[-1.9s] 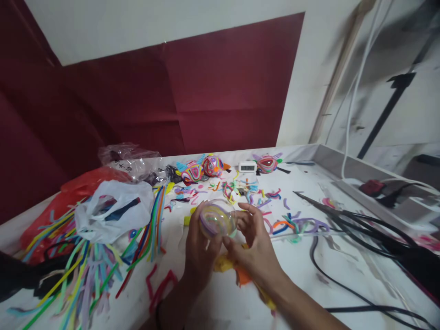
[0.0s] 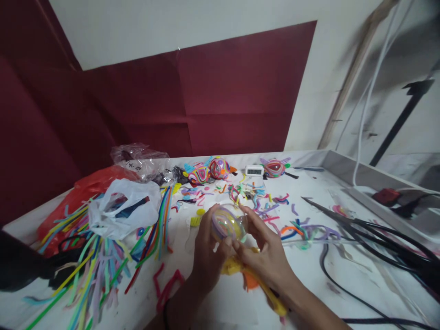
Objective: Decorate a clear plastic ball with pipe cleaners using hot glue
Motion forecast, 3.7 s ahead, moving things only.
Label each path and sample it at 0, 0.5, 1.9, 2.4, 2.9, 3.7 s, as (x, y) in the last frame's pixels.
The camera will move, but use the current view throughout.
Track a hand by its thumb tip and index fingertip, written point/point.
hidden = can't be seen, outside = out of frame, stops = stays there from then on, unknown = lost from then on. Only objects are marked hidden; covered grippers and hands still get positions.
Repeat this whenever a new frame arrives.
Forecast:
clear plastic ball with pipe cleaner rings: (228, 225) (229, 222) (216, 216) (207, 220) (194, 226) (197, 235)
left hand: (228, 234)/(217, 207) (227, 231)/(214, 203) (205, 213)/(211, 203) (192, 215)/(206, 208) (181, 220)/(194, 214) (190, 222)/(201, 223)
right hand: (234, 241)/(238, 207) (234, 240)/(238, 205) outside/(231, 301) unknown

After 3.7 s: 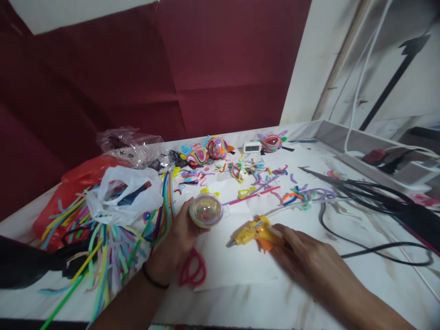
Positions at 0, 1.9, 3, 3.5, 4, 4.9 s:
clear plastic ball with pipe cleaner rings: (206, 211) hidden hidden hidden (225, 232) (219, 240)
yellow hot glue gun: (261, 231) (430, 121) (311, 186) (295, 202) (298, 208) (298, 208)
right hand: (277, 245)/(272, 231) outside (335, 196)/(332, 190) (316, 210)/(311, 205) (276, 240)/(274, 219) (221, 252)/(222, 212)

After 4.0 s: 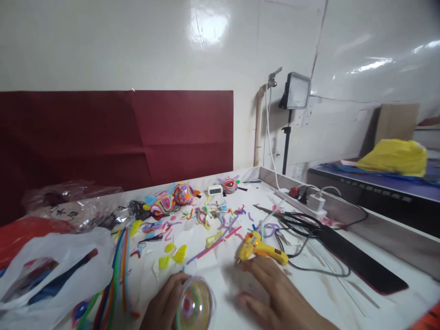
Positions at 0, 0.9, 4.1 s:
clear plastic ball with pipe cleaner rings: (194, 304) (186, 318) (200, 308)
left hand: (176, 286)/(184, 280) (160, 273)/(174, 272) (158, 256)/(167, 248)
right hand: (245, 296)/(239, 270) outside/(188, 275) outside

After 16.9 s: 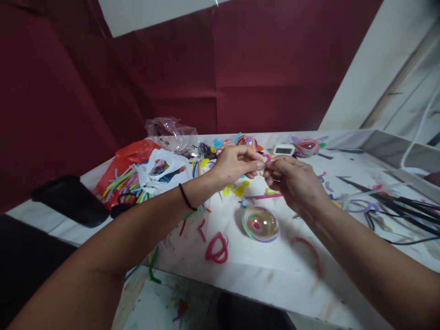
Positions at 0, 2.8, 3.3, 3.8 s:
small purple craft piece: hidden (219, 203) (212, 176) hidden
small pink craft piece: (266, 159) hidden (297, 203) (297, 203)
left hand: (264, 165)/(261, 163) (220, 198)/(221, 211) (216, 175)/(217, 176) (216, 165)/(216, 166)

